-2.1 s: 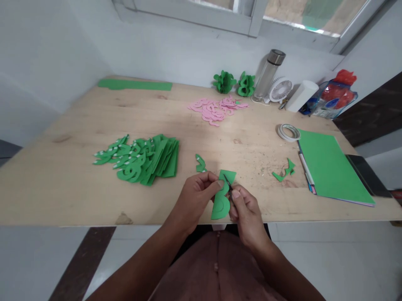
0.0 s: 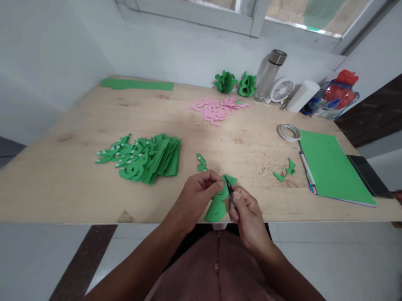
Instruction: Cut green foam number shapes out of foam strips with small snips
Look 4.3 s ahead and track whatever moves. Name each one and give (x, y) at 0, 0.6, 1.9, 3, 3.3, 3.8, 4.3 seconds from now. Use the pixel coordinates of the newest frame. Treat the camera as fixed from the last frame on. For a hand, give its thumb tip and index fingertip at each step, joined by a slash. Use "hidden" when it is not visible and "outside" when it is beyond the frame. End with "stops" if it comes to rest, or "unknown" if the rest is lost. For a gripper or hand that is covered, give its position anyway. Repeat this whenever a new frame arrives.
small thread snips: (231, 191) (230, 189) (243, 186) (235, 181) stops
green foam number piece: (219, 200) (216, 199) (222, 186) (219, 163) stops
left hand: (228, 183)/(223, 190) (226, 183)/(221, 191) (219, 175)/(212, 176) (215, 165)/(207, 167) (217, 164)/(207, 168) stops
right hand: (233, 189)/(232, 205) (234, 190)/(228, 202) (230, 192)/(234, 197) (238, 178)/(225, 188) stops

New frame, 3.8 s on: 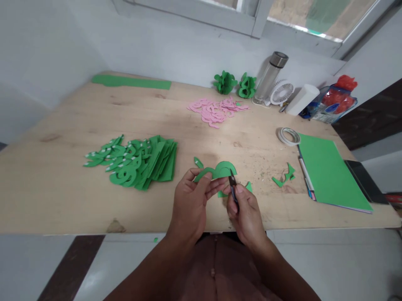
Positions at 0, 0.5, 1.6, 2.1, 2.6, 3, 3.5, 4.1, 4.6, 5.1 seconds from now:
green foam number piece: (218, 171) (219, 171) (219, 173) (217, 170) (224, 169) (226, 168) (227, 168) (228, 172) stops
left hand: (218, 171)/(206, 174) (218, 172)/(205, 174) (217, 175)/(207, 176) (214, 173)/(204, 175) (222, 177)/(213, 179) (224, 178)/(215, 181) (225, 179)/(216, 181) (227, 181)/(215, 184) (227, 181)/(220, 183) (228, 181)/(220, 183)

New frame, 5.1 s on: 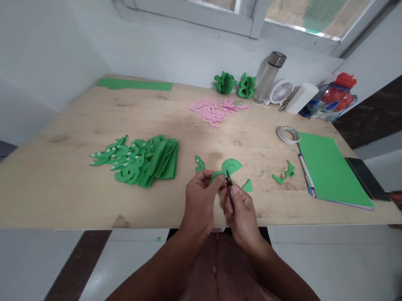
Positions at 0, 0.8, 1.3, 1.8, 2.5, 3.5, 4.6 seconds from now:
right hand: (234, 184)/(222, 197) (234, 186)/(231, 208) (231, 184)/(222, 199) stops

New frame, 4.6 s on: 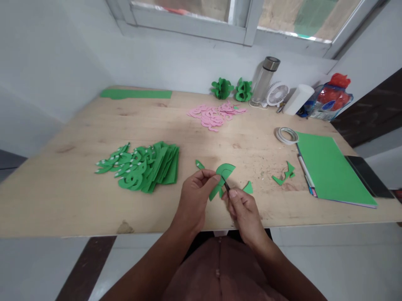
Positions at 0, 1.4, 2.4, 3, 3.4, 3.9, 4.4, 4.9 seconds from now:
green foam number piece: (222, 176) (221, 179) (223, 182) stops
right hand: (230, 188)/(222, 202) (231, 189)/(223, 204) (232, 191)/(224, 207) (230, 191)/(222, 206) (230, 190)/(235, 212) stops

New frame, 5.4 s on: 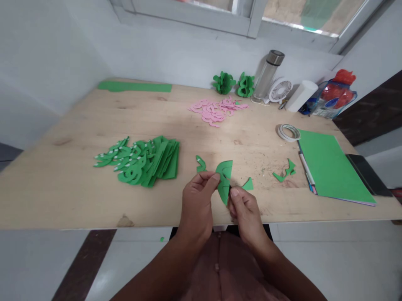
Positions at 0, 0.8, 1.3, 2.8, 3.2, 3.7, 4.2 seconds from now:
right hand: (232, 187)/(235, 209) (232, 186)/(235, 207) (233, 187)/(234, 208) (231, 186)/(230, 205) (233, 188)/(227, 205) stops

